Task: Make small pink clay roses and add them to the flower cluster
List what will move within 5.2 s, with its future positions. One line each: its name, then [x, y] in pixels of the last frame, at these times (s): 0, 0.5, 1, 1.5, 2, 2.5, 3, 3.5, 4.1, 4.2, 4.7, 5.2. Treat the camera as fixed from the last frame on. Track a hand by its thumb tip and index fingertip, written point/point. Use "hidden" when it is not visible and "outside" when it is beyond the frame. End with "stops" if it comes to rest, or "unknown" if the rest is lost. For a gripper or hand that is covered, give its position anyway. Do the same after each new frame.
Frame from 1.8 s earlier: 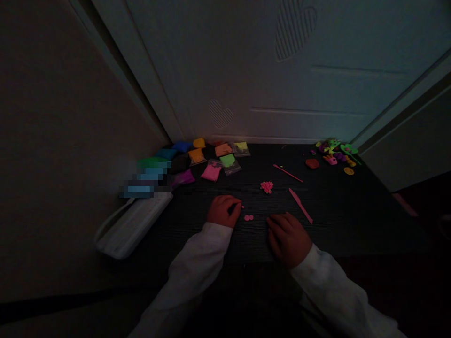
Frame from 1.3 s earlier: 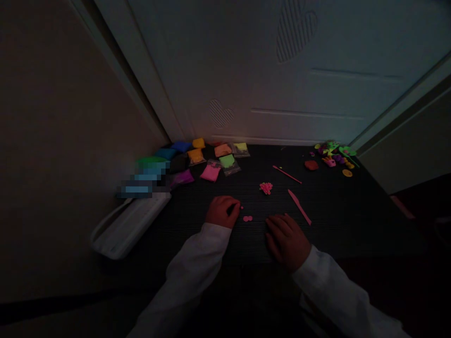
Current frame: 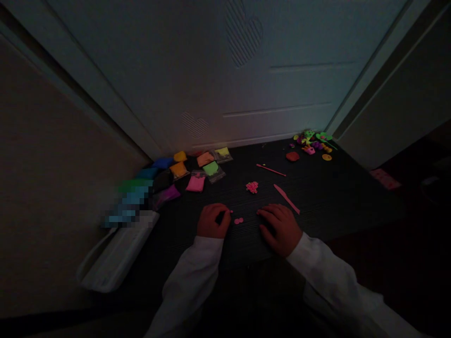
small pink clay petal: [258, 213] [252, 220] [254, 217] [254, 218] stops
left hand: [229, 212]/[229, 211] [237, 223]/[242, 219] [245, 230]/[254, 219] [247, 228]/[253, 218] [247, 230]/[254, 218] [245, 230]/[253, 218] stops
right hand: [265, 227]/[260, 212] [260, 231]/[254, 217] [261, 229]/[255, 217] [263, 226]/[256, 213] [263, 225]/[257, 214] [263, 225]/[257, 215] [263, 224]/[257, 216] [263, 227]/[254, 217] stops

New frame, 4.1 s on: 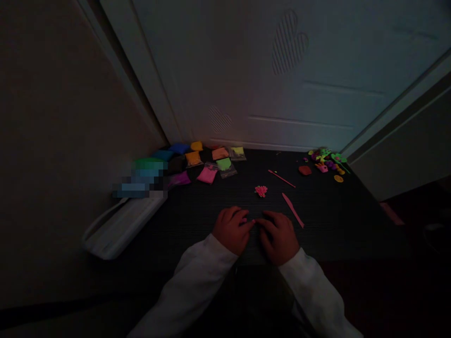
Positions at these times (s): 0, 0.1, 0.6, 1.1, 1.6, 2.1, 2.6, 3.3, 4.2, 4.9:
right hand: [264, 232]/[258, 221] [264, 232]/[257, 222] [264, 233]/[256, 221] [264, 234]/[256, 223] [263, 234]/[256, 223] [264, 233]/[257, 221] [265, 231]/[259, 221] [266, 230]/[260, 222] [267, 228]/[262, 222] [256, 227]/[252, 220]

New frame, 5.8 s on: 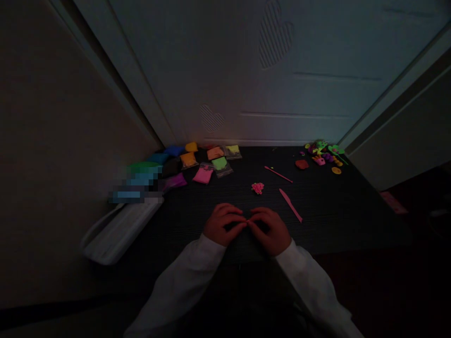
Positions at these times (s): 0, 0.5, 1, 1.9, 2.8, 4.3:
left hand: [244, 225]/[246, 220] [244, 224]/[245, 218] [244, 224]/[247, 220] [242, 225]/[244, 222] [240, 224]/[240, 226] [236, 217]/[236, 217]
right hand: [252, 225]/[250, 221] [252, 225]/[251, 222] [252, 226]/[250, 223] [258, 223]/[253, 218] [249, 232]/[240, 225] [250, 218]/[250, 217]

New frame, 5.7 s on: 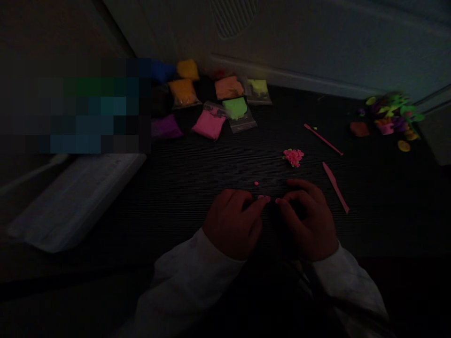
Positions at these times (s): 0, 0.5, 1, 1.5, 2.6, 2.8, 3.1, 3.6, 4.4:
small pink clay petal: [278, 201] [291, 207] [292, 206] hidden hidden hidden hidden hidden [271, 199]
right hand: [285, 204]/[284, 203] [300, 210]/[301, 207] [296, 229]/[293, 209] [290, 231]/[289, 210] [292, 231]/[292, 210] [298, 231]/[297, 206] [282, 231]/[282, 202] [275, 229]/[276, 200] [273, 229]/[274, 200]

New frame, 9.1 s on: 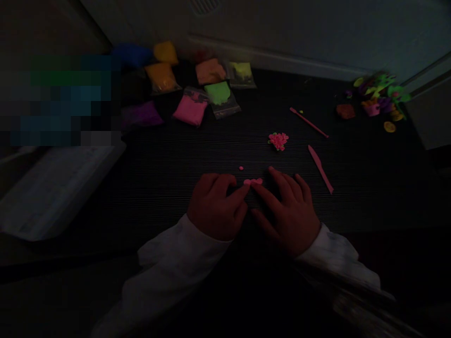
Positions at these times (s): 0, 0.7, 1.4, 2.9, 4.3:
tiny pink clay ball: [241, 168] [241, 168] [250, 178] [249, 195] [252, 202]
pink plastic clay knife: [321, 169] [321, 169] [321, 169] [321, 169] [287, 193]
left hand: [242, 199]/[250, 183] [239, 188]/[240, 170] [252, 183]/[250, 177] [250, 204]/[248, 181] [252, 212]/[248, 201]
right hand: [257, 212]/[255, 184] [262, 209]/[268, 175] [278, 199]/[276, 179] [292, 190]/[283, 182] [297, 206]/[292, 190]

